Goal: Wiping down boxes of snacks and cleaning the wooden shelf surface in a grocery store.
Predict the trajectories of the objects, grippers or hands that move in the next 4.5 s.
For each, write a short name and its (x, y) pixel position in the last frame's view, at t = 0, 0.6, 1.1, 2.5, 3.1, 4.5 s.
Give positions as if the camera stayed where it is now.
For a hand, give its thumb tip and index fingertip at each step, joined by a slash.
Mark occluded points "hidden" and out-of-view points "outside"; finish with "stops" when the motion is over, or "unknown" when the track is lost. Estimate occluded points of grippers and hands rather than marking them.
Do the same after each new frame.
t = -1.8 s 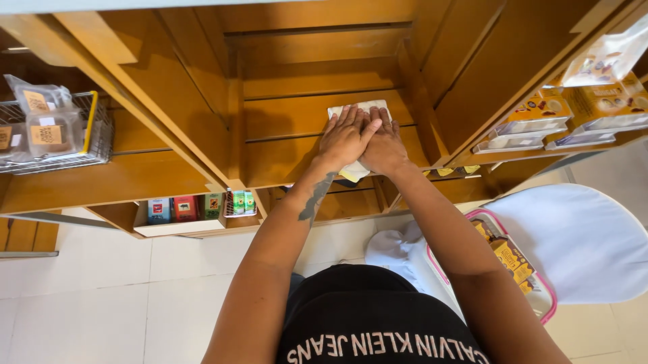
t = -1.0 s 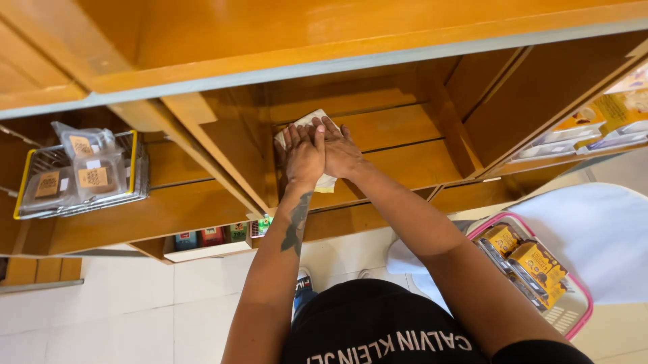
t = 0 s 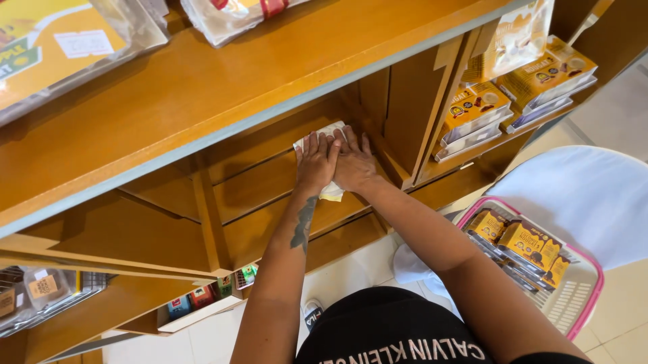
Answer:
white and yellow cleaning cloth: (324, 157) (306, 175) (263, 224) (361, 196) (296, 220) (258, 201)
left hand: (338, 142)/(323, 137) (309, 169)/(299, 161) (267, 218)/(249, 210) (378, 207)/(363, 185) (313, 229)/(298, 212) (273, 192)/(258, 185)
right hand: (331, 166)/(331, 139) (308, 188)/(308, 158) (266, 242)/(257, 216) (364, 218)/(362, 187) (307, 248)/(299, 217) (268, 217)/(256, 194)

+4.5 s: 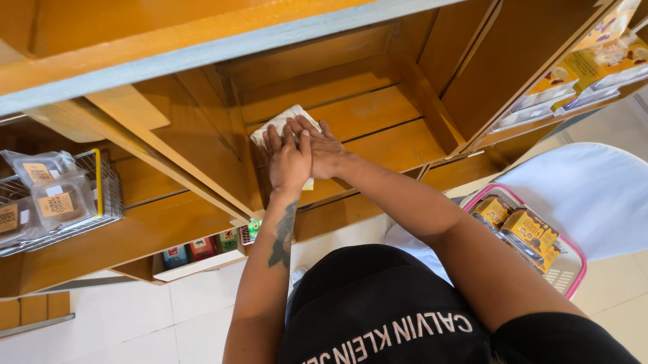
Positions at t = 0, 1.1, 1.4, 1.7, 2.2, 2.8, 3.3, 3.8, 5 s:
white and yellow cleaning cloth: (289, 143) (300, 113) (334, 100) (365, 98) (381, 90) (381, 100) (359, 125) (331, 150) (315, 179)
left hand: (307, 133)/(288, 127) (317, 94)/(290, 94) (351, 84)/(327, 77) (383, 85)/(362, 74) (395, 92)/(382, 85) (373, 132)/(379, 115) (355, 134)/(347, 119) (342, 148)/(327, 136) (328, 193)/(305, 172)
right hand: (298, 159)/(287, 136) (312, 124)/(300, 108) (335, 109)/(334, 82) (366, 110)/(369, 81) (384, 114)/(388, 89) (392, 121)/(395, 116) (356, 141)/(356, 114) (334, 170)/(330, 143) (323, 201)/(309, 174)

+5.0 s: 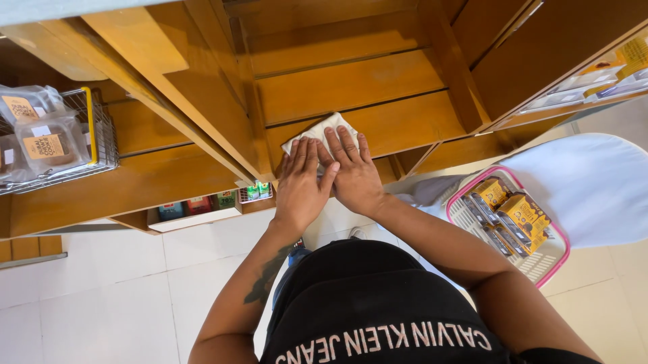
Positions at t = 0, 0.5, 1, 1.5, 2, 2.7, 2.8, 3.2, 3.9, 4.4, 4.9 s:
white and yellow cleaning cloth: (324, 150) (363, 156) (354, 159) (352, 175) (350, 164) (340, 161) (339, 160) (349, 149) (361, 133) (351, 138) (411, 126)
left hand: (338, 167)/(313, 140) (348, 163)/(342, 145) (334, 157)/(334, 149) (310, 150)/(352, 153) (284, 147)/(338, 140) (321, 162)/(340, 154) (321, 159)/(338, 155) (321, 158)/(323, 148) (314, 153)/(302, 134) (359, 162)/(332, 125) (428, 144)/(402, 112)
right hand: (329, 175)/(317, 143) (401, 130)/(366, 138) (371, 162)/(366, 129) (360, 157)/(354, 149) (374, 140)/(372, 137) (343, 182)/(349, 132) (357, 161)/(357, 138) (406, 112)/(369, 127) (389, 132)/(389, 121) (335, 161)/(330, 132) (396, 149)/(390, 119)

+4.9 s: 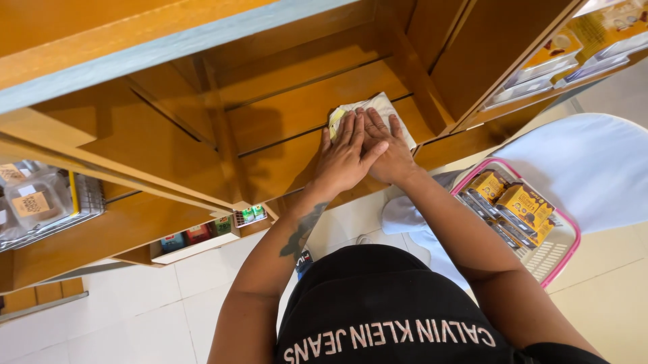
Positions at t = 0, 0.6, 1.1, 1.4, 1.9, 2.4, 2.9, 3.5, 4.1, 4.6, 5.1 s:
white and yellow cleaning cloth: (371, 127) (372, 124) (317, 139) (290, 142) (299, 146) (351, 139) (376, 133) (314, 142) (285, 136) (316, 108) (368, 90)
left hand: (385, 143)/(360, 115) (391, 129)/(372, 99) (332, 144)/(309, 115) (302, 149)/(279, 126) (319, 148)/(291, 131) (378, 139)/(347, 120) (397, 135)/(371, 115) (327, 147)/(304, 130) (302, 131)/(270, 120) (340, 103)/(313, 90) (399, 87)/(373, 68)
right hand: (361, 152)/(352, 123) (363, 151)/(359, 115) (312, 163)/(302, 131) (289, 177)/(276, 139) (296, 178)/(284, 142) (349, 165)/(339, 130) (369, 156)/(361, 123) (309, 171)/(297, 136) (280, 159)/(263, 132) (311, 132)/(300, 101) (365, 108)/(357, 75)

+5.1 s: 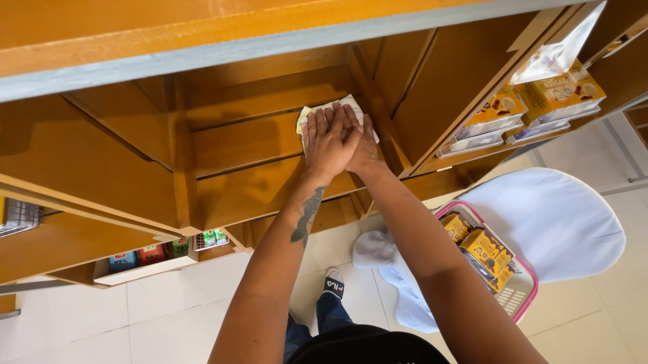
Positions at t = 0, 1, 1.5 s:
white and yellow cleaning cloth: (335, 128) (289, 180) (257, 187)
left hand: (364, 130)/(342, 109) (308, 191)/(289, 165) (275, 192)/(254, 169)
right hand: (331, 145)/(326, 114) (291, 203)/(280, 167) (261, 208)/(244, 177)

